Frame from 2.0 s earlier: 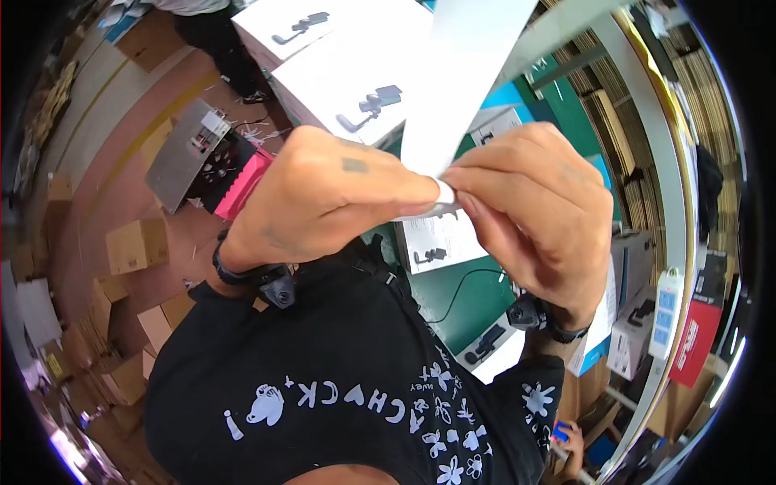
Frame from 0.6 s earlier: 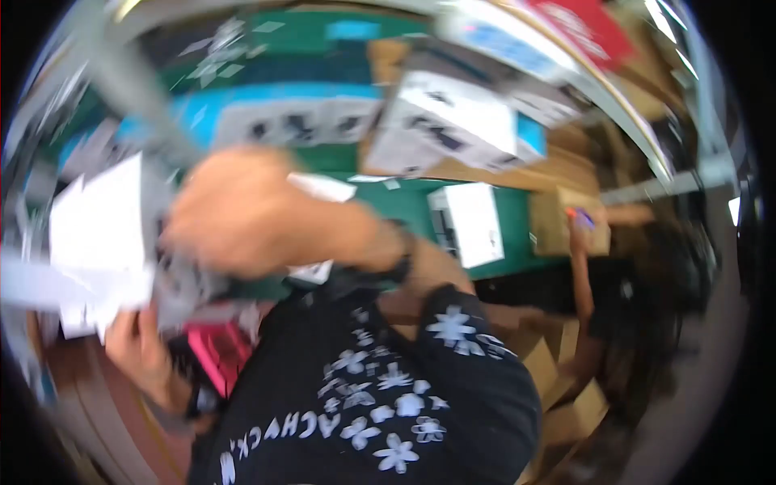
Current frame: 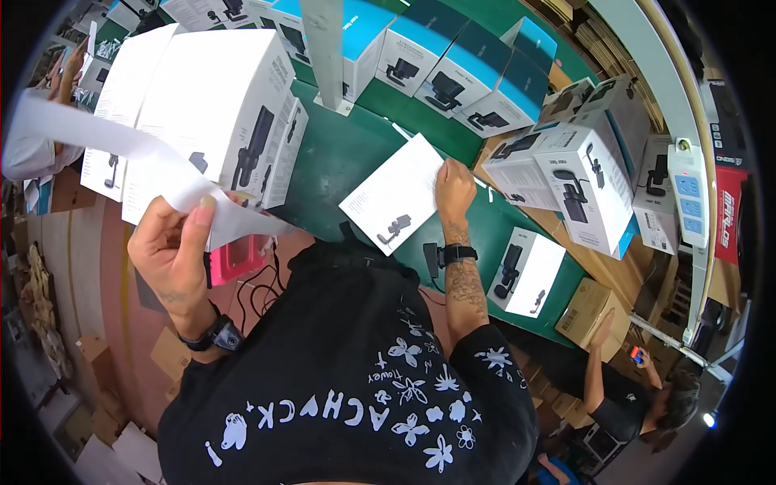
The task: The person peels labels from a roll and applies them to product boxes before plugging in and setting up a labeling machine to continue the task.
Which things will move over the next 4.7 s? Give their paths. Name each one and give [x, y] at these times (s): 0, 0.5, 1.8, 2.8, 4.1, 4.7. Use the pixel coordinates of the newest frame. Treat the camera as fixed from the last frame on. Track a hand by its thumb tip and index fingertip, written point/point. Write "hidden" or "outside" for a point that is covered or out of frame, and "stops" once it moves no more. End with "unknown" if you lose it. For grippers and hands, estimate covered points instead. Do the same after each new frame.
white label backing strip: [139, 155] [145, 151] [127, 195] stops
white and teal microphone box: [394, 194] [400, 194] [552, 303] stops
white and teal microphone box: [461, 73] [461, 73] [461, 73] [479, 62] hidden hidden
white and teal microphone box: [504, 99] [504, 99] [504, 99] [443, 272] [621, 263] [617, 227]
left hand: [201, 206]/[201, 188] [205, 202]/[205, 184] [419, 111]/[411, 102] [413, 22]/[408, 9] [552, 68]/[573, 57] [572, 81]/[554, 49]
right hand: [447, 165]/[449, 163] [448, 158]/[449, 165] [474, 21]/[503, 14] [498, 320]/[502, 294] [622, 311]/[615, 297] [662, 279]/[653, 253]

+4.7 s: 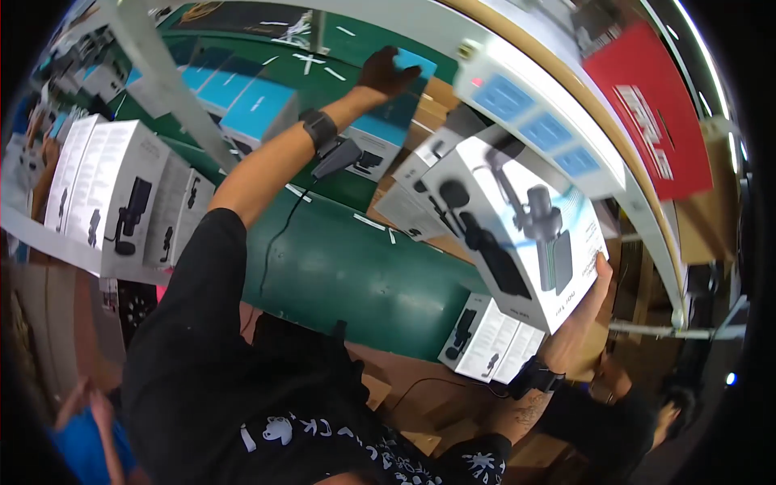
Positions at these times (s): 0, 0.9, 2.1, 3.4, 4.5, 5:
white and teal microphone box: [515, 230] [512, 201] stops
white and teal microphone box: [386, 119] [280, 237] [369, 302] [542, 242] hidden hidden
white and teal microphone box: hidden [428, 95] [516, 369] [577, 302] [543, 265] [532, 256]
left hand: [440, 98]/[422, 74] [299, 259]/[269, 187] [332, 335]/[370, 267] [561, 269]/[568, 232] [519, 292]/[541, 299] [431, 301]/[439, 283]
right hand: [600, 270]/[582, 246] [393, 92]/[417, 90] [546, 409]/[565, 392] [589, 336]/[586, 321] [558, 269]/[565, 258] [526, 237]/[535, 233]

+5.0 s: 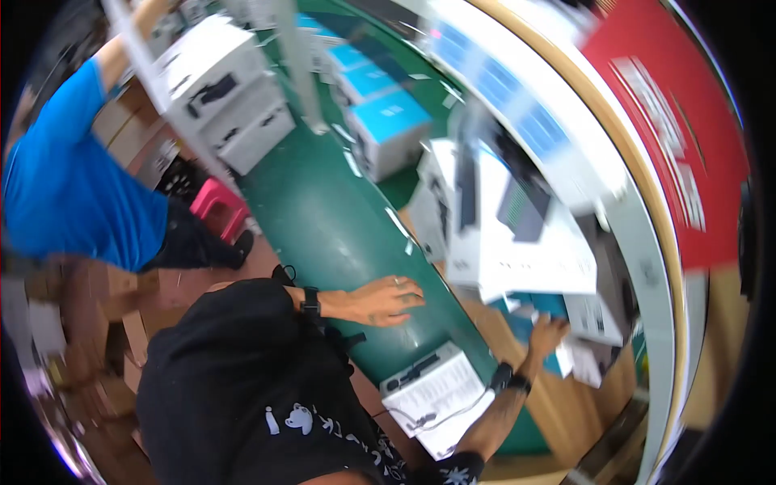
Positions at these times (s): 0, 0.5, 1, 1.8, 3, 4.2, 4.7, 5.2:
white label backing strip: [164, 97] [164, 97] [164, 82] [204, 54] [228, 17] [130, 133] [241, 25] [214, 29]
white and teal microphone box: [388, 133] [388, 133] [381, 134] [292, 189] [129, 137] [336, 210] [365, 219] [335, 226]
left hand: [404, 309]/[420, 295] [147, 103]/[111, 111] [144, 103]/[152, 99] [111, 136]/[129, 122] [132, 119]/[139, 97] [146, 109]/[163, 96] [153, 111]/[167, 102] [134, 115]/[150, 109]
right hand: [543, 309]/[556, 312] [383, 165]/[426, 160] [367, 130]/[435, 147] [281, 242]/[291, 194] [185, 49]/[186, 34] [378, 171]/[382, 170] [388, 174]/[394, 187] [367, 225]/[394, 224]

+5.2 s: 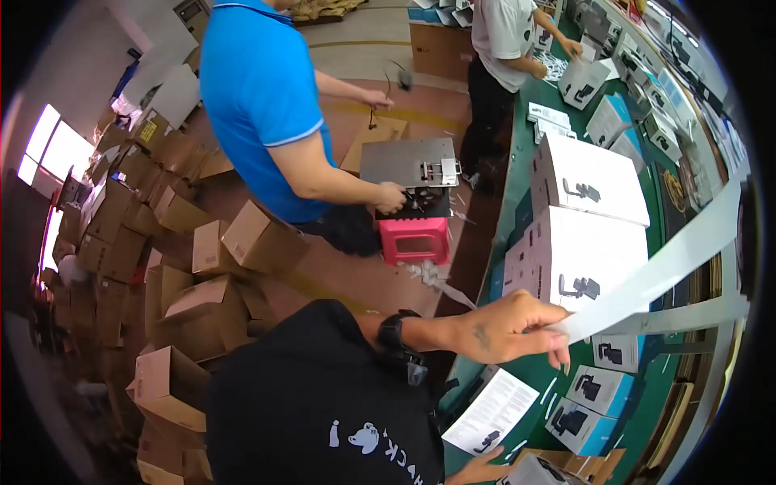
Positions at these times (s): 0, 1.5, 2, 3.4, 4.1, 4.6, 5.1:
white label backing strip: [649, 276] [705, 269] [560, 231] [581, 200] [550, 200] [575, 255] [652, 262]
white and teal microphone box: [490, 412] [497, 390] [480, 388] [473, 450] outside stops
white and teal microphone box: [600, 390] [600, 390] [600, 390] [600, 390] [591, 400] [515, 398] [526, 354]
left hand: [560, 340]/[567, 343] [547, 371]/[573, 375] [540, 285]/[556, 276] [539, 292]/[551, 297] [528, 314]/[535, 317] [546, 304]/[554, 310] [574, 330]/[593, 340]
right hand: [505, 447]/[512, 454] [610, 413]/[623, 396] [524, 415]/[529, 415] [463, 425]/[497, 442] [585, 385]/[609, 410] [484, 413]/[482, 424] [572, 370]/[600, 356]

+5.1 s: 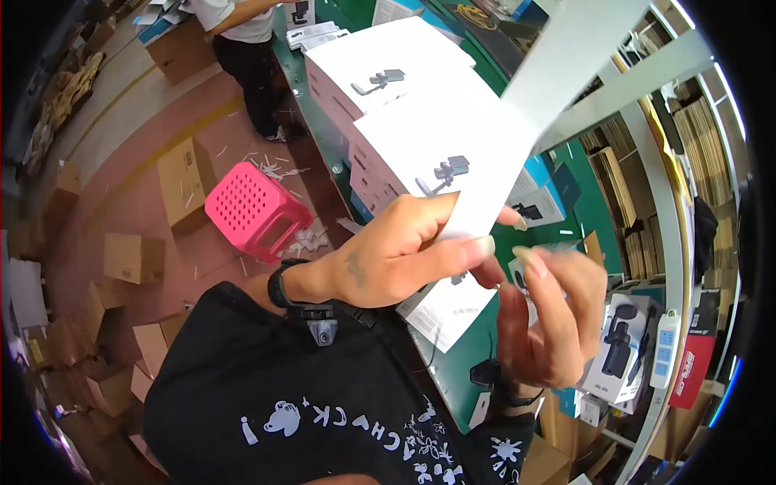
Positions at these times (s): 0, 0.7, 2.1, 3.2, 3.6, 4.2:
white label backing strip: [521, 115] [455, 114] [522, 156] [402, 193] [412, 192] [419, 183]
left hand: [478, 248]/[505, 233] [399, 202]/[422, 204] [488, 287]/[464, 286] [455, 259]/[474, 248] [462, 265]/[476, 252] [455, 263]/[477, 251]
right hand: [506, 277]/[529, 259] [451, 178]/[447, 164] [505, 272]/[515, 246] [492, 269]/[494, 264] [486, 273]/[488, 269] [482, 264]/[479, 268]

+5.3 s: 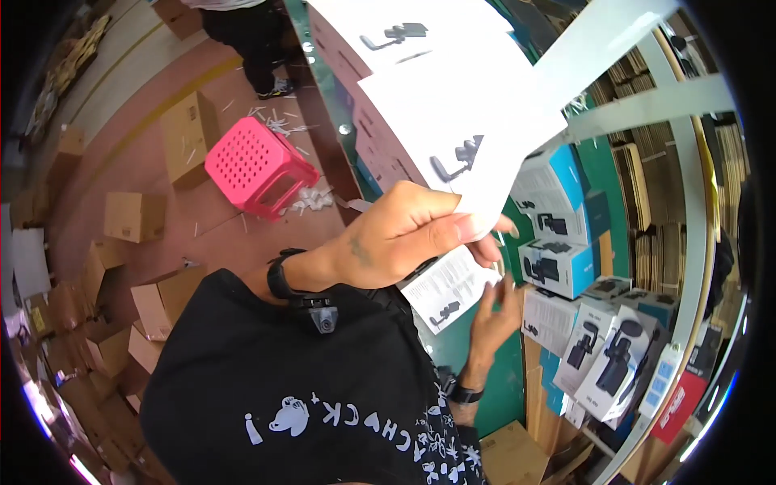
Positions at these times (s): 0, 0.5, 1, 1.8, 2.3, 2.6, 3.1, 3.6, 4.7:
white label backing strip: [540, 109] [471, 127] [507, 193] [407, 143] [413, 141] [404, 95] [341, 58] [556, 108] [592, 159]
white and teal microphone box: [451, 289] [473, 293] [521, 304] [446, 280] [450, 280] [450, 282] [498, 386] stops
white and teal microphone box: [548, 179] [548, 179] [548, 179] [548, 179] [548, 179] [548, 179] [548, 179] [495, 265] [475, 306]
left hand: [479, 226]/[498, 231] [434, 246]/[447, 249] [462, 264]/[481, 260] [435, 229]/[456, 208] [430, 232]/[456, 211] [429, 229]/[453, 212] [406, 239]/[439, 223] [440, 224]/[461, 226] [485, 274]/[474, 267]
right hand: [485, 292]/[500, 281] [467, 271]/[489, 238] [529, 280]/[547, 253] [494, 258]/[497, 255] [498, 257]/[496, 257] [460, 249]/[486, 245] [523, 224]/[571, 194] [511, 283]/[546, 230] [528, 266]/[535, 242]

